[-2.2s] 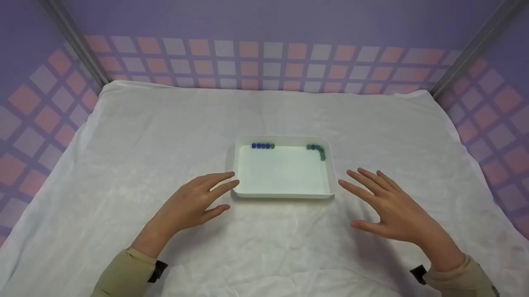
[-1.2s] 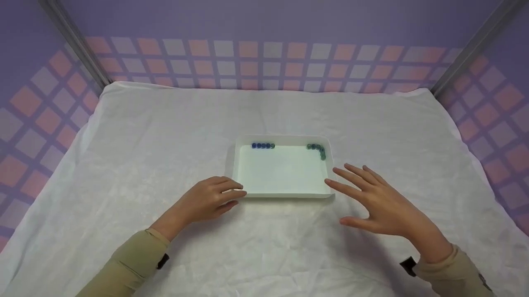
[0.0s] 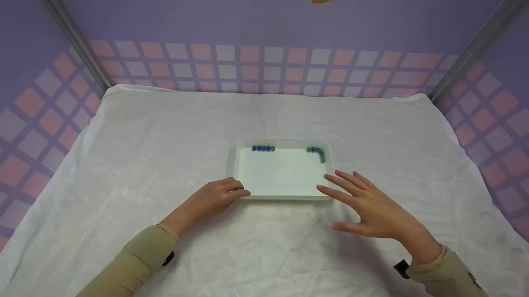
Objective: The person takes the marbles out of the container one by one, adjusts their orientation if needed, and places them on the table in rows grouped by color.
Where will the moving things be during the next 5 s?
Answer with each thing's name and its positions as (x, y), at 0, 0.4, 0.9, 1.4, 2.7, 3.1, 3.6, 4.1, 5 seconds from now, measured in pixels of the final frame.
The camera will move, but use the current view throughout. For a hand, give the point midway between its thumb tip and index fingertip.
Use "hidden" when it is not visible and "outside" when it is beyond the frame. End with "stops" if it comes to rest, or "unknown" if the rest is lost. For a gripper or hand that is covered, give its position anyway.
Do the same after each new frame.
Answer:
right hand: (322, 204) (320, 203) (314, 192) (310, 174) (311, 145) (317, 150) stops

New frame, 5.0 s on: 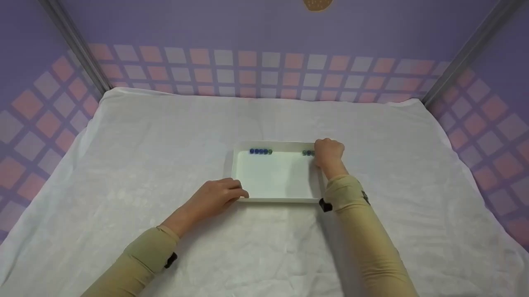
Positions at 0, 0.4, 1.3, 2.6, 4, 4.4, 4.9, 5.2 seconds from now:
green glass marble: hidden hidden (313, 161) (291, 171) (264, 213) (261, 217) stops
right hand: (317, 153) (318, 154) (311, 160) (288, 169) (261, 211) (258, 214) stops

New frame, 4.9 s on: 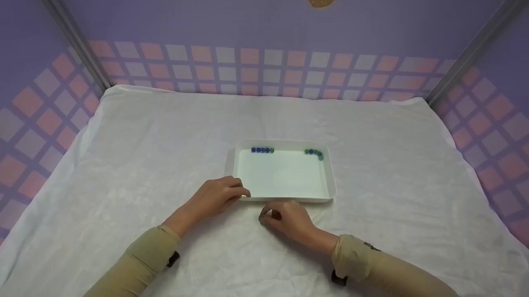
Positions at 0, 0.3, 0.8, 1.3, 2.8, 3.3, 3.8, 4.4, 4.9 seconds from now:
right hand: (259, 214) (258, 213) (257, 214) (257, 215) (260, 217) (271, 218) (277, 201) (290, 172) (296, 150)

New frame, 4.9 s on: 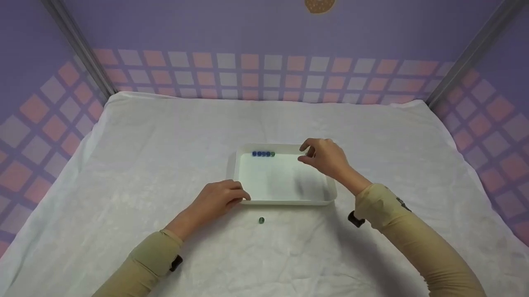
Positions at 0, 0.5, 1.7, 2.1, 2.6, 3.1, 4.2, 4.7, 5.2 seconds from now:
green glass marble: (307, 155) (307, 155) (307, 155) hidden hidden hidden (302, 140) (291, 148) (284, 172)
right hand: (297, 153) (301, 145) (307, 149) (306, 150) (308, 147) (306, 149) (301, 139) (289, 145) (280, 171)

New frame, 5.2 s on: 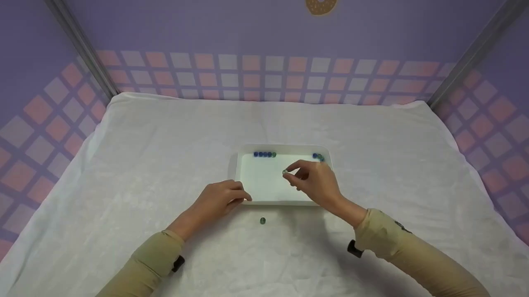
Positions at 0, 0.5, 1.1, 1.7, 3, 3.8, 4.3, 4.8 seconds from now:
green glass marble: (285, 172) (280, 195) (274, 217) stops
right hand: (282, 171) (276, 193) (270, 215) (268, 218) stops

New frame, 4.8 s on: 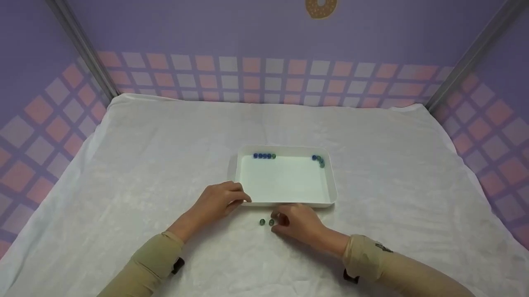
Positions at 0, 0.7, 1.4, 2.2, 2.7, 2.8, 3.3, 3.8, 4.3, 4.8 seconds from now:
right hand: (270, 221) (273, 221) (281, 210) (287, 196) (296, 189) (297, 185) (302, 170) (306, 158) (313, 157) (316, 154)

